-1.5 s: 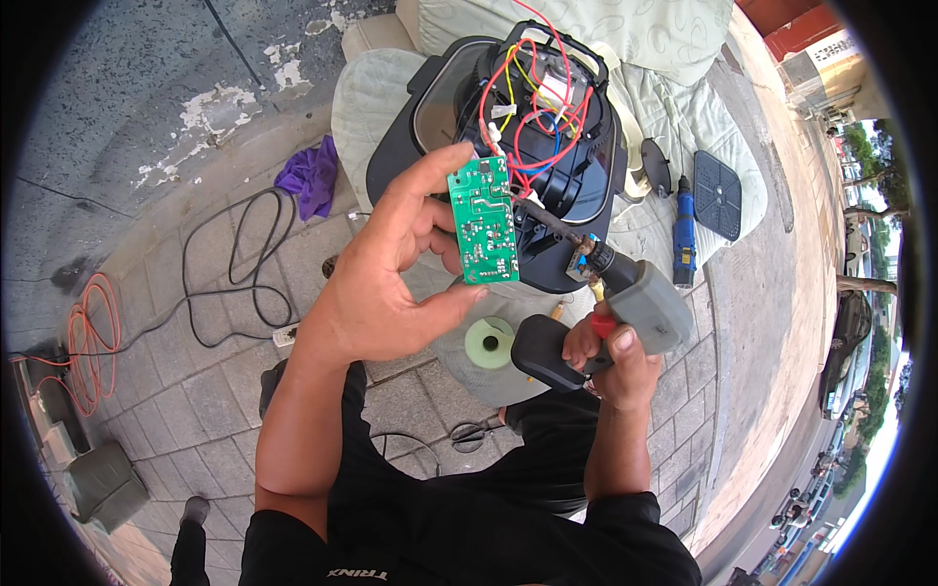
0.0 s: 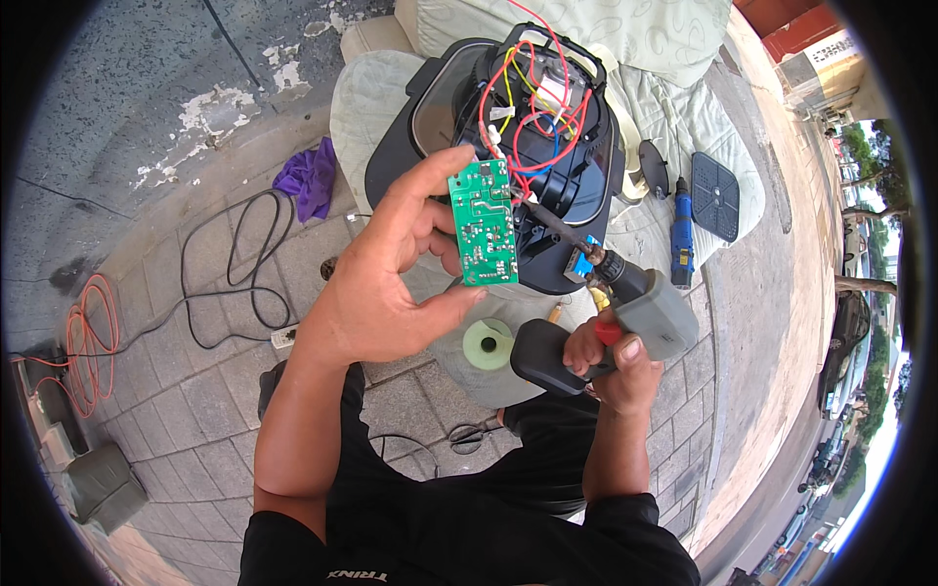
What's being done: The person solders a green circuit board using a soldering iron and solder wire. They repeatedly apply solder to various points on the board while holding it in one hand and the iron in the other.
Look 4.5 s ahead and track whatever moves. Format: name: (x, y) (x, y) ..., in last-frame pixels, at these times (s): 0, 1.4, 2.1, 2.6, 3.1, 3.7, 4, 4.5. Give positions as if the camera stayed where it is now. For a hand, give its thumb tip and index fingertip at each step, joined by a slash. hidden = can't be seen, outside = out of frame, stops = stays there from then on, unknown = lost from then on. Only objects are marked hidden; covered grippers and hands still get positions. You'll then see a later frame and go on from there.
green circuit board: (485, 223) (494, 228) (496, 227) (497, 216) (484, 217) (515, 223) (521, 227) (517, 220)
grey cordless soldering iron: (639, 312) (652, 314) (653, 314) (667, 314) (675, 320) (672, 325) stops
left hand: (477, 297)/(464, 151) (481, 292)/(476, 161) (485, 293)/(474, 158) (485, 279)/(462, 142) (508, 251)/(452, 139) (477, 254)/(517, 186) (477, 251)/(531, 191) (484, 252)/(514, 179)
right hand: (634, 347)/(598, 308) (648, 345)/(611, 310) (646, 345)/(610, 312) (667, 339)/(627, 312) (674, 343)/(634, 314) stops

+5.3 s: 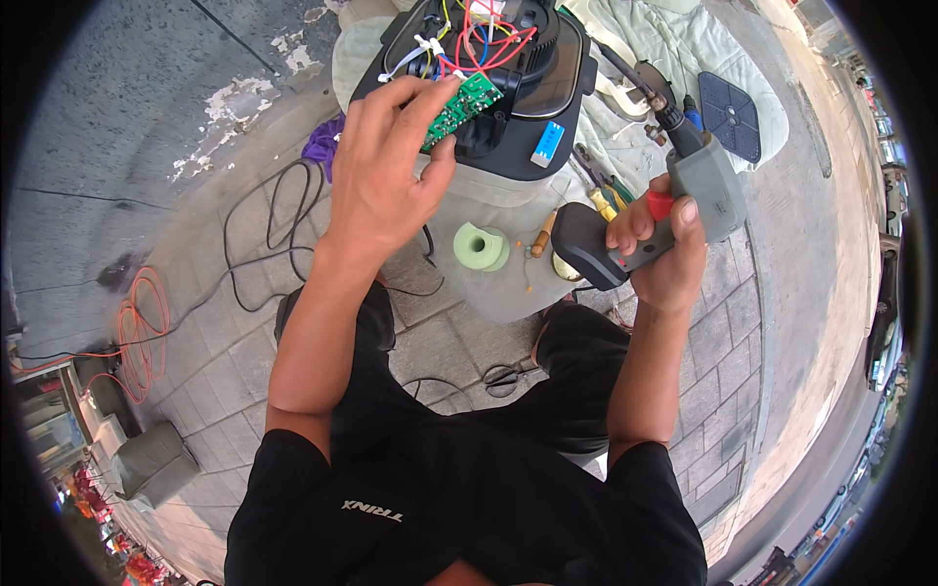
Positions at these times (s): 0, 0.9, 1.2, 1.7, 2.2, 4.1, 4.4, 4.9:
green circuit board: (462, 110) (451, 135) stops
grey cordless soldering iron: (695, 190) (714, 207) (722, 208) (726, 220) (628, 278) (622, 270) stops
green solder wire spool: (479, 248) (479, 248) (486, 253) (483, 247) (456, 284) stops
left hand: (442, 146)/(454, 88) (480, 286)/(463, 223) (492, 265)/(478, 230) (491, 251)/(485, 235) (468, 263)/(468, 262) (473, 260)/(472, 257) stops
right hand: (691, 203)/(650, 182) (719, 211)/(674, 182) (724, 210)/(680, 180) (723, 232)/(684, 205) (614, 290)/(609, 279) (603, 285)/(599, 271) stops

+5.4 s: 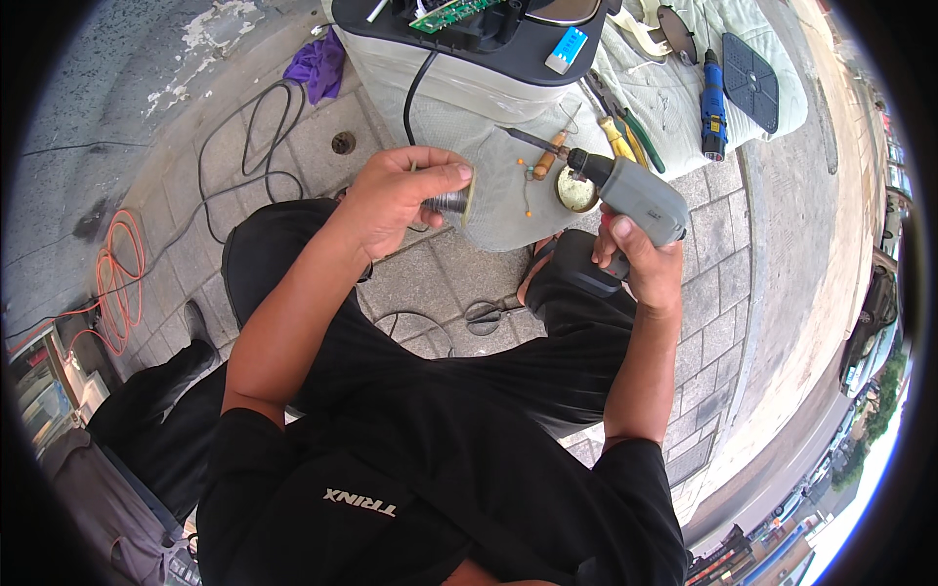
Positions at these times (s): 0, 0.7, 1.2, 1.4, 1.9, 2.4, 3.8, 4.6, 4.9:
green circuit board: (451, 12) (451, 12) (451, 12) (451, 12) (451, 12) (451, 12) outside stops
grey cordless soldering iron: (636, 205) (634, 205) (636, 205) (636, 205) (637, 205) (665, 207) (744, 71) (721, 69) (718, 69)
green solder wire spool: (450, 198) (449, 197) (451, 196) (452, 195) (454, 190) (508, 175) (457, 128) stops
right hand: (617, 217)/(609, 204) (611, 222)/(609, 204) (614, 218)/(607, 203) (615, 218)/(608, 203) (617, 219)/(610, 204) (648, 219)/(630, 200) (726, 96)/(707, 93) (704, 92)/(689, 92) (700, 91)/(684, 91)

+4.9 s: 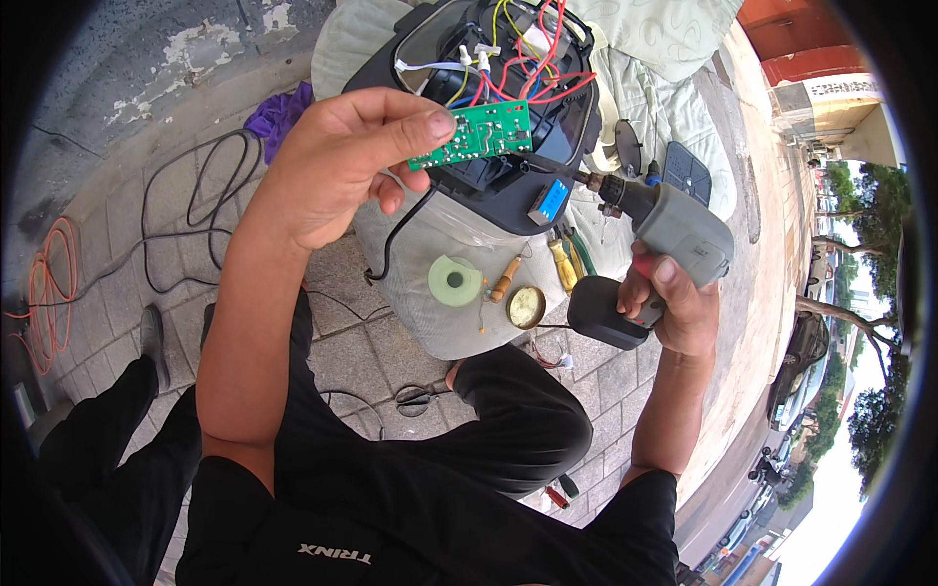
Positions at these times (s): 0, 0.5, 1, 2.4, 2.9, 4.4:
grey cordless soldering iron: (676, 237) (675, 231) (678, 230) (679, 231) (680, 231) (629, 298)
right hand: (658, 262)/(641, 249) (659, 254)/(642, 240) (660, 252)/(645, 238) (660, 258)/(644, 234) (660, 259)/(644, 241) (597, 317)/(600, 280)

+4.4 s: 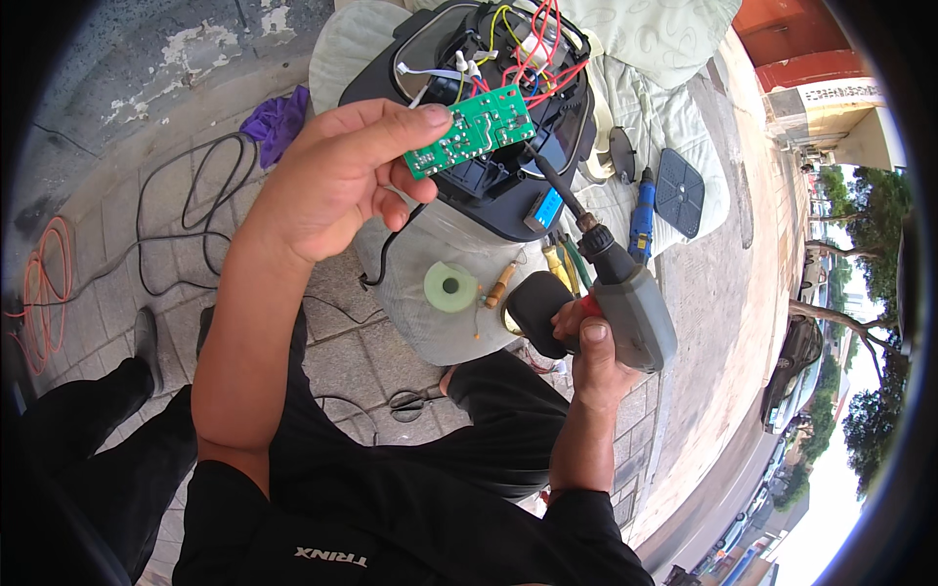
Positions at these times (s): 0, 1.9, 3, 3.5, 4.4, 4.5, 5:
grey cordless soldering iron: (623, 305) (605, 303) (605, 304) (607, 304) (630, 312) (630, 314) (659, 316)
right hand: (592, 324)/(594, 287) (575, 315)/(561, 308) (572, 315)/(576, 285) (576, 316)/(578, 283) (594, 330)/(581, 302) (598, 331)/(584, 304) (644, 341)/(625, 293)

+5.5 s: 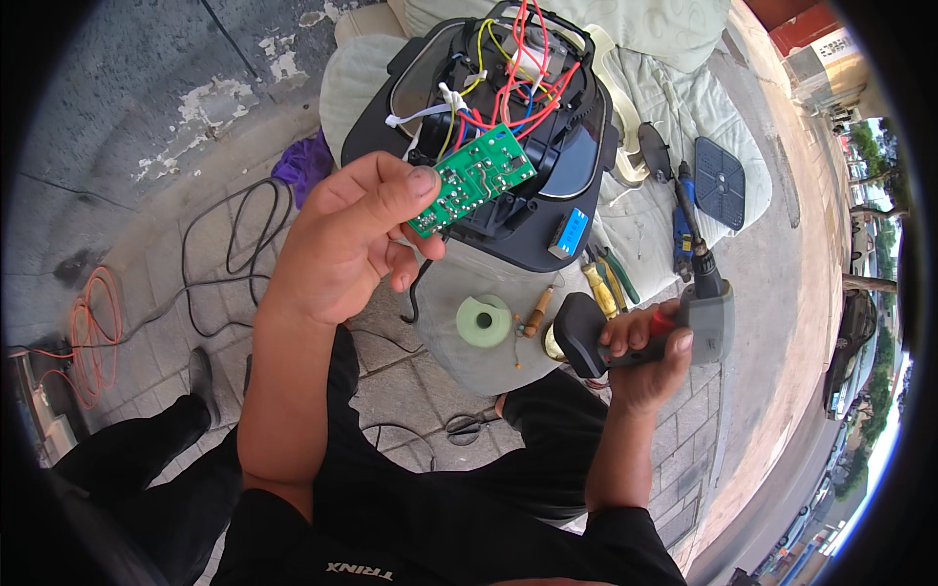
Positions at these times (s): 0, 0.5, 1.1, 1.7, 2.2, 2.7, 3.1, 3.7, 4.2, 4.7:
green circuit board: (471, 180) (469, 183) (466, 182) (466, 181) (471, 187) (475, 191) (475, 188) (469, 182) (463, 177) (450, 170)
grey cordless soldering iron: (698, 318) (690, 318) (688, 321) (685, 320) (683, 321) stops
left hand: (417, 174)/(420, 191) (415, 178)/(418, 194) (408, 176)/(405, 188) (408, 176)/(405, 191) (417, 186)/(417, 198) (419, 186)/(412, 196) (416, 183)/(410, 193) (408, 173)/(405, 189) (400, 172)/(404, 182) (390, 165)/(400, 182)
right hand: (693, 338)/(661, 303) (684, 340)/(653, 307) (678, 343)/(652, 304) (674, 344)/(644, 307) stops

